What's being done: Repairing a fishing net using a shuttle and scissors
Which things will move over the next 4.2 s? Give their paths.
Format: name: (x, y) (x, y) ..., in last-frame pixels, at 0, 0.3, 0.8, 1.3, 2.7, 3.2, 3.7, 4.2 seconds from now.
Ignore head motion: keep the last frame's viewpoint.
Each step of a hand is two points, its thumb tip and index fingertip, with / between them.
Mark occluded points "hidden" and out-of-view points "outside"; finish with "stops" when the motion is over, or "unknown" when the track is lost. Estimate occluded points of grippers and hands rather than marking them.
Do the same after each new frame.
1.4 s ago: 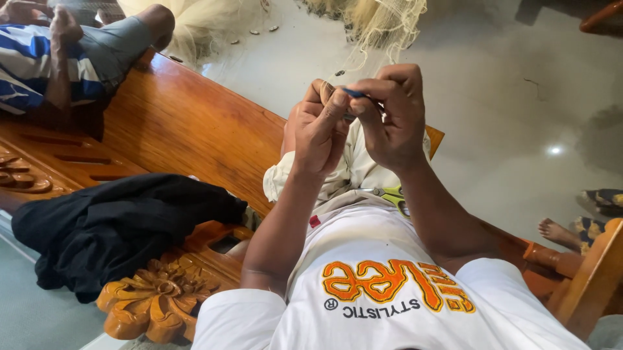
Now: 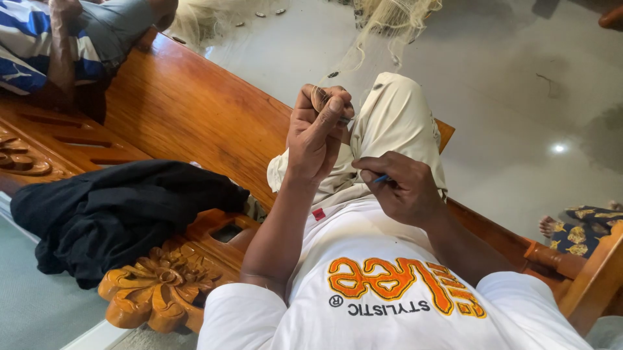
blue netting shuttle: (384, 179) (373, 187) (369, 192) (384, 191) (385, 74) (356, 75) (452, 48) (393, 176)
cream fishing net with sinkers: (391, 21) (387, 20) (400, 22) (383, 19) (402, 4) (401, 2) (400, 9) (396, 12)
left hand: (338, 102)/(323, 109) (343, 107)/(329, 113) (344, 110)/(331, 113) (343, 110)/(325, 114) (351, 64)/(336, 89) (355, 72)/(342, 90) (340, 74)/(327, 93) (351, 88)/(325, 99)
right hand: (364, 173)/(355, 166) (355, 179)/(346, 172) (352, 183)/(342, 179) (360, 179)/(353, 181) (393, 67)/(393, 66) (362, 74)/(360, 62) (441, 63)/(443, 40) (377, 175)/(369, 168)

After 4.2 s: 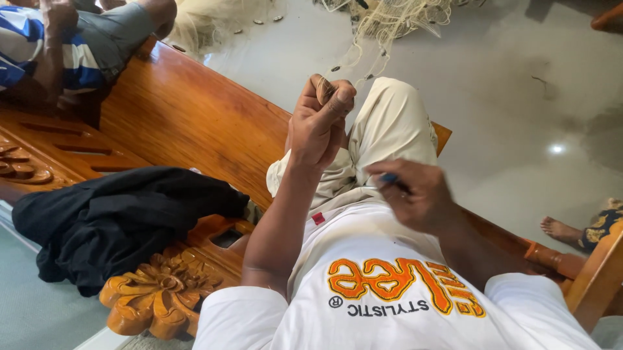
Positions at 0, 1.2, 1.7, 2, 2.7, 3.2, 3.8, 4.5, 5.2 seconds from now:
blue netting shuttle: (390, 179) (392, 93) (370, 143) (352, 255) (404, 137) (437, 61) (376, 166) (403, 154) (379, 177)
cream fishing net with sinkers: (389, 19) (402, 19) (407, 16) (391, 17) (399, 16) (405, 13) (428, 26) (411, 26) (417, 33)
left hand: (347, 93)/(322, 104) (347, 91)/(341, 106) (337, 90)/(346, 97) (357, 106)/(334, 96) (355, 84)/(339, 99) (359, 84)/(342, 102) (380, 98)/(391, 96) (364, 105)/(369, 102) (366, 110)/(374, 107)
right hand: (375, 177)/(367, 171) (391, 100)/(393, 79) (363, 146)/(380, 120) (349, 258)/(335, 250) (426, 213)/(418, 206) (412, 67)/(394, 73) (383, 168)/(374, 157) (389, 163)/(384, 148) (365, 178)/(355, 146)

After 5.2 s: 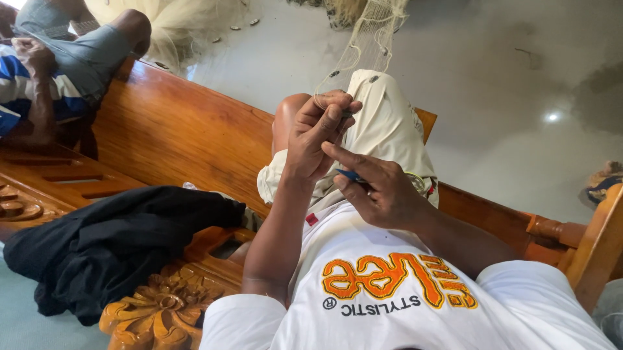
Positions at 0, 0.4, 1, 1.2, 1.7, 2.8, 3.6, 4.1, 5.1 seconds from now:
blue netting shuttle: (351, 175) (333, 172) (349, 174) (373, 167) hidden (332, 97) (407, 123) (377, 173) (344, 104)
cream fishing net with sinkers: (375, 25) (371, 20) (369, 19) (365, 20) (367, 18) (369, 21) (355, 24) stops
left hand: (336, 108)/(344, 104) (360, 114)/(345, 104) (359, 105)/(336, 103) (358, 106)/(335, 105) (326, 91)/(330, 97) (327, 89)/(325, 100) (317, 84)/(318, 93) (341, 90)/(320, 104) (318, 96)/(323, 92)
right hand: (339, 177)/(324, 147) (321, 176)/(305, 141) (333, 177)/(321, 143) (348, 160)/(331, 149) (369, 127)/(371, 128) (335, 96)/(330, 86) (385, 127)/(387, 127) (351, 175)/(347, 170) (352, 106)/(350, 102)

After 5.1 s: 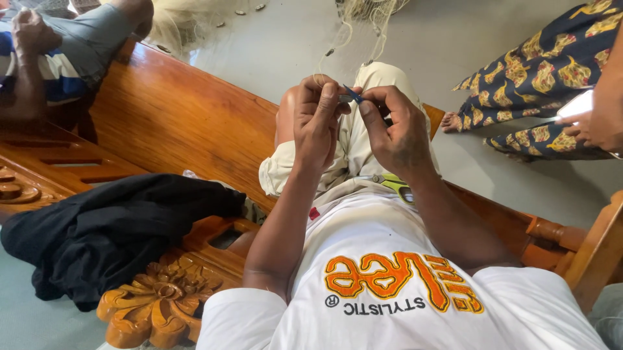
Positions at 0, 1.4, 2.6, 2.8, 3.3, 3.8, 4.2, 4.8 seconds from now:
blue netting shuttle: (356, 97) (372, 120) (433, 61) (396, 130) (454, 52) (369, 190) (386, 176) (364, 101)
cream fishing net with sinkers: (370, 15) (374, 13) (382, 20) (370, 22) (382, 28) (374, 31) (373, 25) (366, 21)
left hand: (328, 87)/(334, 83) (349, 88)/(332, 80) (348, 100)/(333, 99) (345, 104)/(331, 95) (354, 108)/(339, 100) (341, 105)/(328, 101) (355, 114)/(333, 102) (320, 90)/(320, 99)
right hand: (365, 99)/(362, 95) (363, 135)/(351, 122) (433, 75)/(436, 65) (381, 133)/(375, 126) (428, 53)/(411, 47) (354, 186)/(343, 182) (369, 182)/(355, 164) (367, 100)/(365, 98)

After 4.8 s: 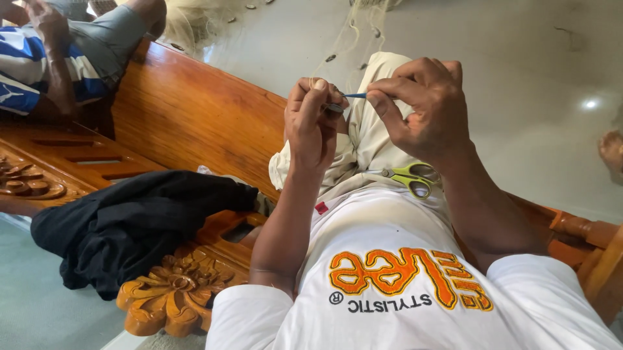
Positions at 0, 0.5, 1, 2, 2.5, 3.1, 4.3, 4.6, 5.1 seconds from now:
blue netting shuttle: (368, 95) (373, 86) (351, 88) (372, 191) (367, 176) (372, 68) (402, 146) (403, 158) (390, 107)
cream fishing net with sinkers: (368, 12) (380, 6) outside (386, 19) (377, 8) (366, 1) (385, 17) (396, 23) (356, 2)
left hand: (323, 85)/(323, 94) (330, 73)/(329, 89) (347, 61)/(353, 86) (365, 94)/(337, 101) (353, 102)/(328, 93) (319, 74)/(321, 88) (355, 86)/(341, 91) (371, 87)/(348, 98) (296, 75)/(296, 68)
right hand: (371, 94)/(369, 91) (371, 81)/(371, 83) (345, 92)/(349, 78) (367, 189)/(354, 178) (360, 195)/(344, 150) (355, 68)/(371, 57) (387, 149)/(381, 143) (381, 154)/(372, 152) (378, 119)/(368, 94)

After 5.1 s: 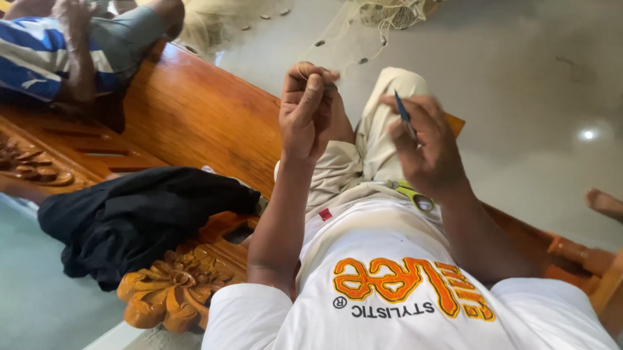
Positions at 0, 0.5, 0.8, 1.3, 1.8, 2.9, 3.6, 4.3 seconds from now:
blue netting shuttle: (405, 117) (334, 97) (339, 84) (293, 46) (276, 32) (288, 68) (291, 65) outside
green-handled scissors: (411, 194) (411, 194) (411, 194) (400, 189) (433, 122) (353, 45) (345, 45) (384, 196)
cream fishing net with sinkers: (380, 17) (381, 3) outside outside outside outside outside outside
left hand: (317, 81)/(317, 74) (326, 96)/(327, 76) (315, 65)/(322, 66) (261, 24)/(273, 29) (238, 6)/(256, 15) (263, 41)/(277, 50) (270, 38)/(281, 50) outside
right hand: (394, 127)/(384, 104) (342, 107)/(356, 65) (364, 121)/(394, 83) (418, 202)/(413, 180) (448, 140)/(442, 110) (400, 57)/(379, 20) (399, 55)/(371, 20) (406, 205)/(398, 199)

